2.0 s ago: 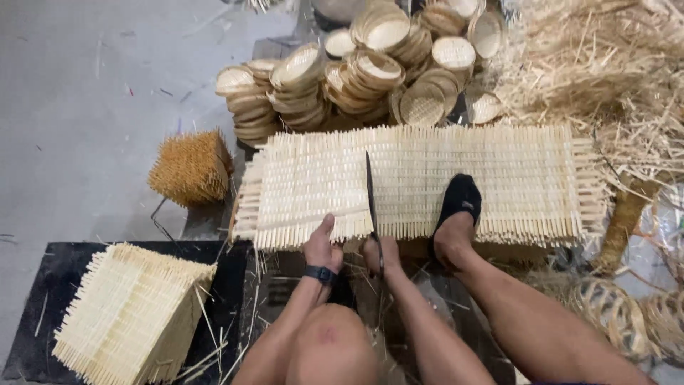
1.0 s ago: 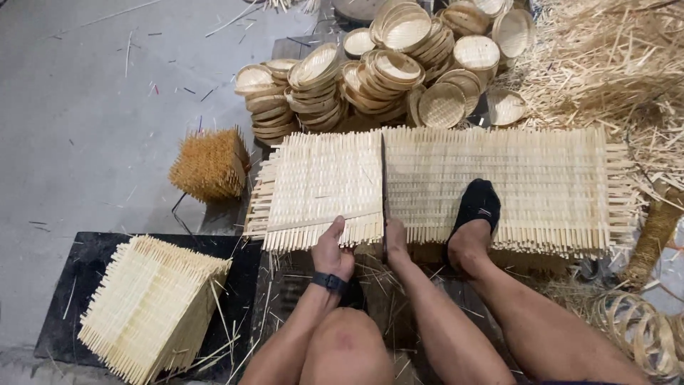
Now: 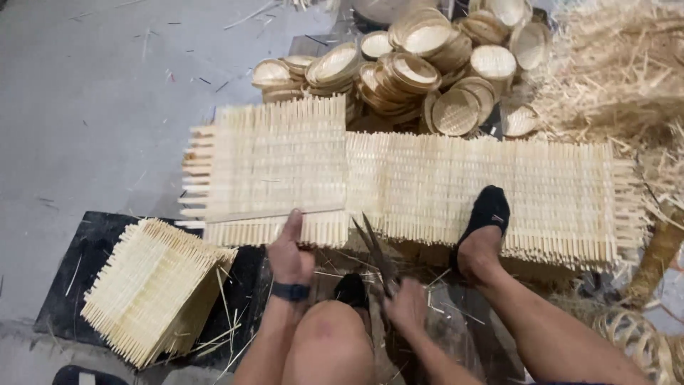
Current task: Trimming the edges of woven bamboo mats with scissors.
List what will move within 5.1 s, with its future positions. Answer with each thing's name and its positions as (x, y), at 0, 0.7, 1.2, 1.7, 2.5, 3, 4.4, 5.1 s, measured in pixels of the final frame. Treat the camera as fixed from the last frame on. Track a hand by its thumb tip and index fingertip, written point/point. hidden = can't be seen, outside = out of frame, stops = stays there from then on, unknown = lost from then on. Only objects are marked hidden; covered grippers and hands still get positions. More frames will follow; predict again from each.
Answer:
large dark metal scissors: (378, 259) hidden hidden hidden (388, 276) (388, 276) (410, 302) (409, 286)
square woven bamboo mat piece: (274, 173) (306, 185) (124, 278) (160, 283) (146, 277) stops
long woven bamboo mat: (508, 199) (508, 199) (508, 199) (508, 199) (508, 199) (508, 199) (536, 97) (395, 184)
thin bamboo measuring strip: (276, 214) (348, 189) (379, 179) (377, 185) (406, 174) (422, 182) (451, 107) (342, 196)
left hand: (294, 217)/(297, 210) (310, 265)/(311, 257) (117, 316)/(104, 309) (144, 321)/(115, 329) (288, 214)/(282, 200) (385, 204)/(377, 203) (349, 122)/(346, 108) (308, 203)/(310, 200)
right hand: (388, 296)/(401, 287) (310, 278)/(312, 260) (396, 236)/(403, 233) (400, 238)/(407, 236) (463, 202)/(461, 199) (465, 199)/(466, 199) (415, 329)/(423, 318) (406, 295)/(401, 313)

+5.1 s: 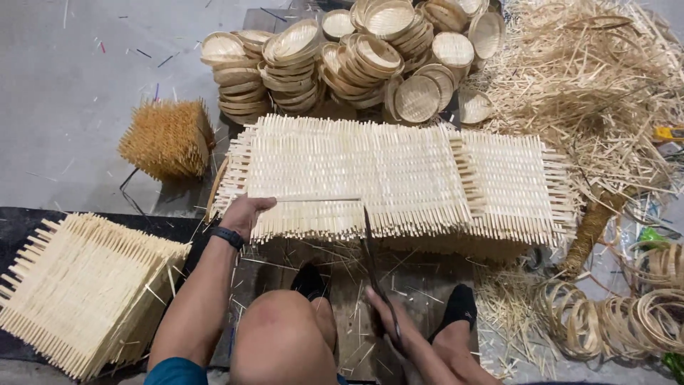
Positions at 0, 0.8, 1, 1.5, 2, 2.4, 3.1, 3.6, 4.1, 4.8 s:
large dark metal scissors: (375, 282) (370, 261) (366, 258) (367, 255) (365, 252) (365, 246) (371, 236) (373, 240) (370, 216) (370, 207)
left hand: (271, 200)/(273, 196) (285, 213)/(246, 206) (315, 234)/(308, 243) (334, 226)/(337, 222) (334, 230)/(335, 229) (334, 233)/(337, 230) (336, 232)/(341, 228) (334, 231)/(343, 228) stops
right hand: (372, 292)/(367, 308) (362, 275)/(368, 291) (357, 272)/(367, 289) (360, 265)/(358, 279) (357, 266)/(361, 277) (356, 260)/(360, 272) (366, 253)/(367, 260) (366, 254)/(362, 262) (370, 226)/(362, 232) (371, 221)/(364, 230)

